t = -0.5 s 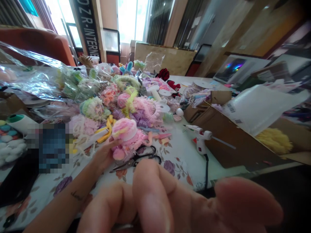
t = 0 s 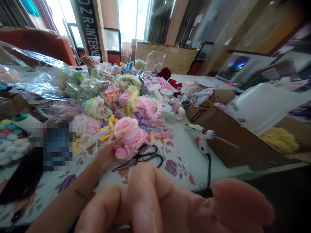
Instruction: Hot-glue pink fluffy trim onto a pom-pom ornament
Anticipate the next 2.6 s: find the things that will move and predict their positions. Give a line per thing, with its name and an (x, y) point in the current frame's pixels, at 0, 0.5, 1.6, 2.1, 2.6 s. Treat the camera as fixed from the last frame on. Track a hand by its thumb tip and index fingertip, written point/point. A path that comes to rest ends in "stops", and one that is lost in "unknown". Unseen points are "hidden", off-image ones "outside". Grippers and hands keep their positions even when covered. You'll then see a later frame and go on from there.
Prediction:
pink fluffy pom-pom ornament: (127, 136) (125, 136) (138, 141) (139, 143) (145, 149)
left hand: (127, 139)/(124, 126) (125, 138)/(125, 129) (114, 129)/(123, 131) (131, 145)/(129, 130) (115, 141)/(120, 131)

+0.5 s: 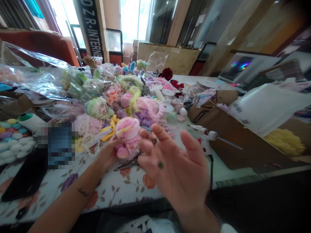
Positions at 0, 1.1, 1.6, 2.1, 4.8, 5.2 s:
pink fluffy pom-pom ornament: (127, 136) (140, 141) (141, 143) (147, 149) (141, 135) (141, 138)
left hand: (127, 138)/(128, 129) (117, 129)/(126, 131) (133, 145)/(131, 130) (117, 140)/(122, 131) unknown
right hand: (176, 127)/(140, 127) (148, 136)/(141, 131) (143, 143)/(137, 134) (148, 155)/(156, 134) (141, 146)/(145, 133) (136, 147)/(148, 129)

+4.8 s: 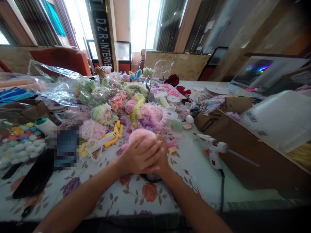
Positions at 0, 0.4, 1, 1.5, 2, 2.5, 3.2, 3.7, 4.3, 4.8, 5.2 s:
pink fluffy pom-pom ornament: (142, 142) (142, 146) (148, 161) (148, 144) (143, 141) (129, 135) (133, 135) (130, 133) (128, 132) (132, 136) (135, 140)
right hand: (141, 154)/(146, 141) (136, 155)/(148, 137) (158, 160)/(154, 159) (155, 144)/(156, 135) (146, 148)/(145, 133) (147, 143)/(150, 132) (140, 150)/(136, 138) (139, 149)/(135, 140) (143, 147)/(139, 138) (139, 155)/(135, 142) (140, 152)/(137, 135)

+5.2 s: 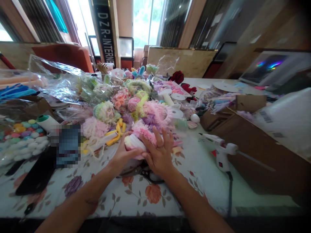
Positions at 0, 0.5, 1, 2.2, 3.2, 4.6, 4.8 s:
left hand: (142, 148)/(134, 133) (143, 150)/(131, 133) (145, 153)/(134, 134) (145, 156)/(137, 134) (144, 156)/(138, 135) (140, 148)/(134, 133) (140, 147)/(140, 135)
right hand: (143, 152)/(141, 134) (141, 157)/(139, 136) (142, 157)/(140, 136) (143, 155)/(146, 133) (148, 161)/(147, 140) (140, 167)/(140, 140) (140, 158)/(140, 135)

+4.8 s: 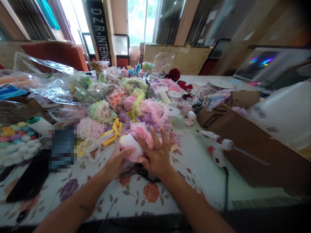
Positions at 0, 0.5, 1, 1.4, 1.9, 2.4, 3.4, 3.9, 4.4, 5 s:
pink fluffy pom-pom ornament: (135, 142) (135, 141) (135, 142) (134, 143) (134, 141) (134, 144) (119, 128) (125, 130) stops
left hand: (136, 146)/(137, 134) (129, 139)/(133, 134) (128, 138)/(135, 136) (127, 137)/(134, 137) (124, 134)/(133, 135) (124, 140)/(134, 139) (117, 130)/(116, 124) (128, 138)/(115, 126) (132, 142)/(119, 126) (131, 142)/(116, 125)
right hand: (136, 158)/(136, 134) (135, 171)/(135, 141) (137, 154)/(139, 132) (132, 166)/(132, 140) (144, 158)/(155, 130) (132, 163)/(134, 139) (181, 149)/(177, 150) stops

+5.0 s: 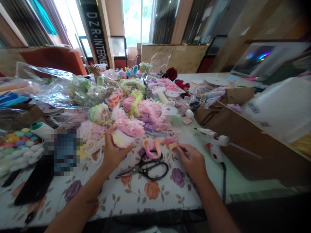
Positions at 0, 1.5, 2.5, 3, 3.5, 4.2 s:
pink fluffy pom-pom ornament: (126, 131) (123, 130) (124, 131) (124, 131) (123, 132) (114, 128)
small cream fuzzy scrap: (173, 146) (178, 148) (179, 156) hidden hidden (140, 141)
left hand: (131, 142)/(115, 127) (130, 139)/(115, 127) (130, 140)/(115, 128) (129, 140)/(115, 128) (129, 140)/(115, 128) (121, 134)/(105, 125)
right hand: (178, 147)/(176, 147) (179, 145)/(177, 148) (187, 160)/(184, 158) (180, 148)/(177, 149) (154, 146)/(158, 152) (145, 140)/(146, 142)

